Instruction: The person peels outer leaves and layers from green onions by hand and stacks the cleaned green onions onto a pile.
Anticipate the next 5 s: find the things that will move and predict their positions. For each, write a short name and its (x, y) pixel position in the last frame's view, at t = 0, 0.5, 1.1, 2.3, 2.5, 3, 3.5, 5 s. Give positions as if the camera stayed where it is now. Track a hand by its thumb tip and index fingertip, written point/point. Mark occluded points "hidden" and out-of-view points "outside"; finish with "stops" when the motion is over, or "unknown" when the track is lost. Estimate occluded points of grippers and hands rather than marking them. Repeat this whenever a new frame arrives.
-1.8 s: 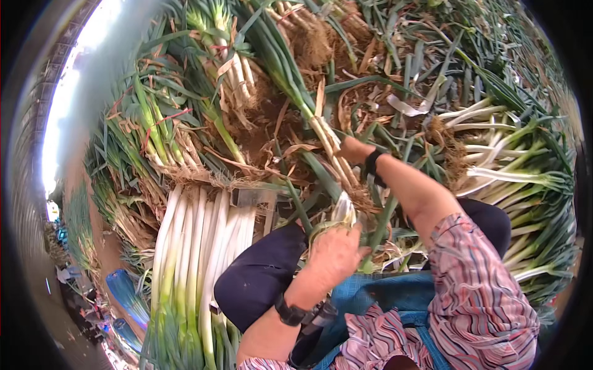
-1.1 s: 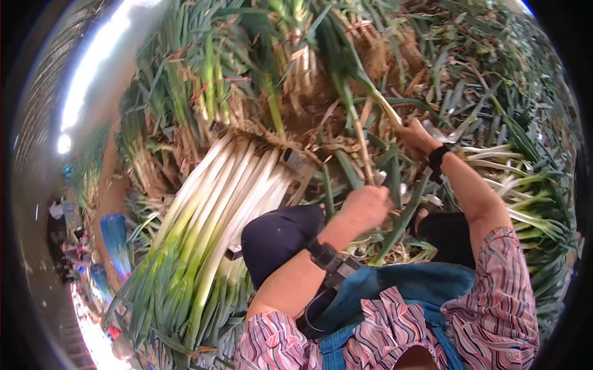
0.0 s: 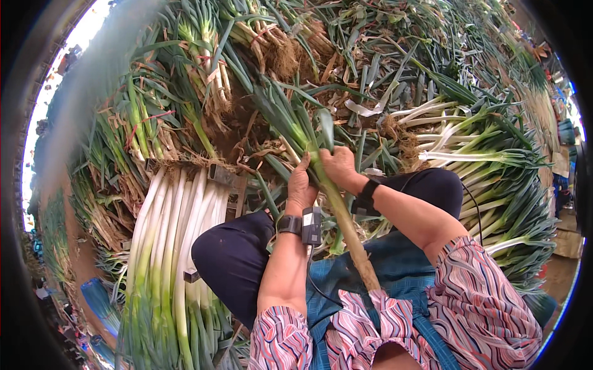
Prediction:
thick green onion: (318, 168) (338, 136) (380, 86) (358, 120) (367, 110) (367, 116) (356, 129) (375, 103)
left hand: (305, 151)/(314, 148) (321, 122)/(334, 120) (318, 147)/(320, 148) (364, 131)/(359, 123) (360, 164)/(354, 165) (364, 130)/(365, 132) (344, 141)/(348, 138) (338, 196)/(335, 190)
right hand: (317, 154)/(326, 157) (343, 100)/(350, 127) (387, 36)/(368, 37) (352, 79)/(343, 82) (370, 69)/(361, 70) (370, 65)/(343, 65) (366, 72)/(334, 73) (398, 54)/(372, 47)

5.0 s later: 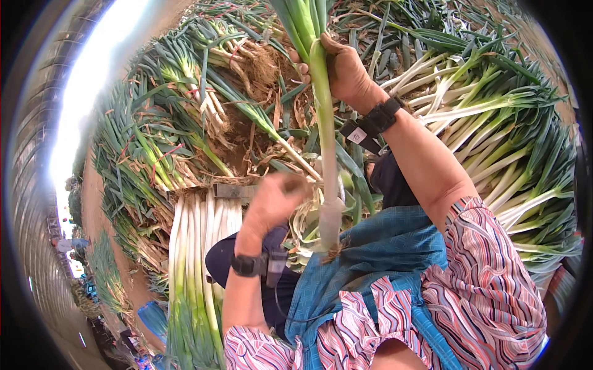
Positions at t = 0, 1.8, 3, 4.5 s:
thick green onion: (322, 92) (414, 55) (230, 130) (215, 294)
pale strip of onion skin: hidden (325, 236) (318, 192) (318, 192)
left hand: (309, 191)/(309, 185) (307, 295)/(288, 285) (223, 127)/(206, 114) (219, 321)/(208, 320)
right hand: (326, 34)/(296, 41) (398, 47)/(403, 42) (254, 138)/(234, 96) (217, 202)/(217, 206)

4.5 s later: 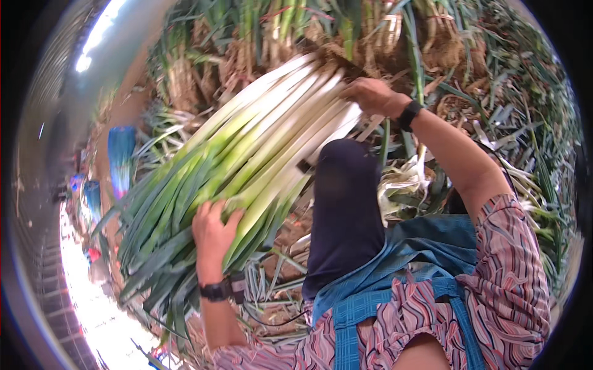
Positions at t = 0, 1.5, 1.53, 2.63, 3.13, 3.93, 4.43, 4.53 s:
thick green onion: (264, 180) (271, 167) stops
long green onion: (418, 83) (409, 136) (408, 138) (422, 126) (417, 108) (432, 117) (439, 123) (445, 121)
left hand: (239, 214)/(222, 203) (421, 106)/(423, 112) (420, 106)/(423, 113) (465, 147)/(460, 154) (497, 125)/(499, 130) (491, 146)/(484, 151) (488, 148)/(485, 144) (491, 151)/(485, 144)
right hand: (349, 97)/(342, 99) (427, 188)/(427, 199) (432, 174)/(430, 188) (500, 107)/(492, 112) (510, 110)/(496, 108) (506, 112)/(497, 118) stops

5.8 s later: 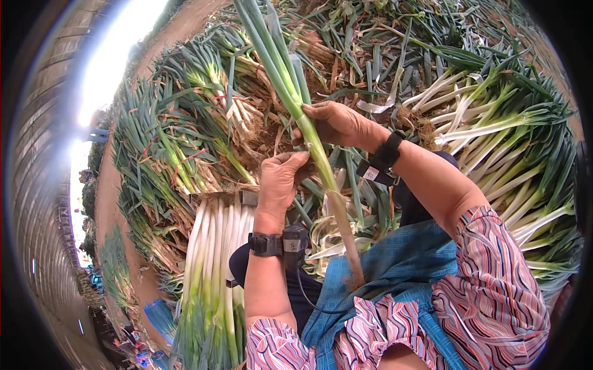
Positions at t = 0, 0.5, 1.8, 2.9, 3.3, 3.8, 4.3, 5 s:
long green onion: (315, 148) (298, 150) (307, 167) (308, 169) (312, 159) (316, 151) (327, 142) (319, 148)
left hand: (302, 153)/(307, 152) (290, 159)/(296, 159) (278, 161)/(288, 169) (311, 178)/(318, 172) (313, 171)/(308, 167) (306, 173)/(307, 173) (326, 218)/(325, 223) (299, 175)/(301, 176)
right hand: (304, 106)/(294, 121) (291, 118)/(284, 134) (292, 134)/(289, 145) (282, 137)/(285, 137) (289, 131)/(288, 125) (291, 119)/(295, 114) (305, 106)/(309, 106) (297, 115)/(313, 101)

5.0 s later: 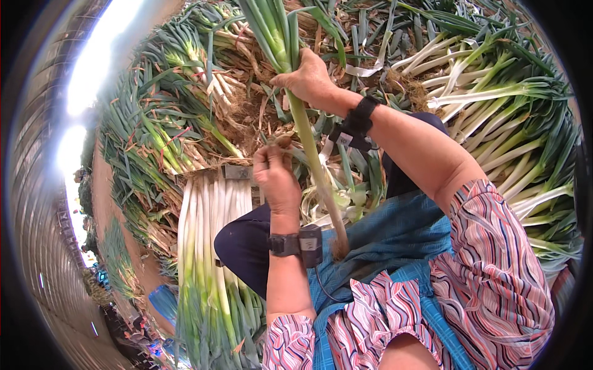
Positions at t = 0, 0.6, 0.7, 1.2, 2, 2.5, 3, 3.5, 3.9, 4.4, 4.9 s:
long green onion: (299, 113) (323, 109) (337, 90) (341, 92) (380, 102) (365, 112) (344, 43) (205, 233) (189, 273) (213, 269) (213, 271)
pale green onion peel: hidden hidden hidden hidden (324, 261) (302, 277) (321, 249) (298, 282) stops
left hand: (277, 143)/(279, 144) (329, 172)/(321, 178) (332, 200)/(326, 207) (340, 147)/(355, 152) (323, 215)/(351, 209) (310, 283)/(319, 288) (313, 246)/(289, 231) (123, 266)/(119, 246) (175, 349)/(184, 337) (206, 314)/(191, 313) (206, 326)/(186, 323)
right hand: (272, 80)/(290, 65) (302, 45)/(314, 43) (324, 29)/(328, 34) (330, 31)/(322, 35) (389, 22)/(383, 25) (367, 45)/(366, 46) outside (292, 200)/(276, 190) (194, 201)/(187, 201) (214, 195)/(205, 196) (211, 202)/(204, 203)

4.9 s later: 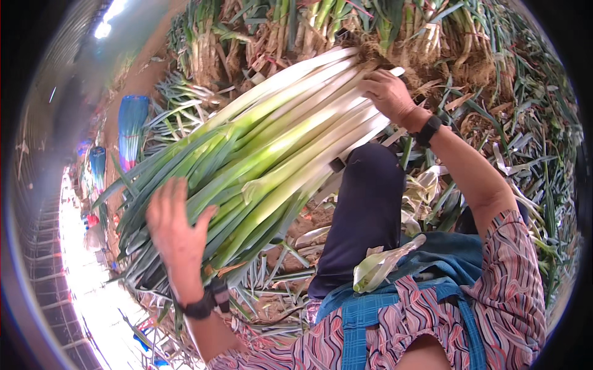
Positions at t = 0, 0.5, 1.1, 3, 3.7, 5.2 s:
long green onion: (273, 150) (259, 160) (259, 160) (284, 123) (352, 121) hidden
left hand: (204, 210)/(179, 186) (188, 274)/(167, 269) (145, 317)/(146, 321) (230, 180)/(223, 170) (227, 171)/(222, 168) (451, 181)/(446, 175)
right hand: (363, 95)/(356, 87) (366, 101)/(354, 91) (362, 100)/(352, 90) (362, 85)/(356, 79) (422, 136)/(434, 127) (496, 224)/(495, 224)

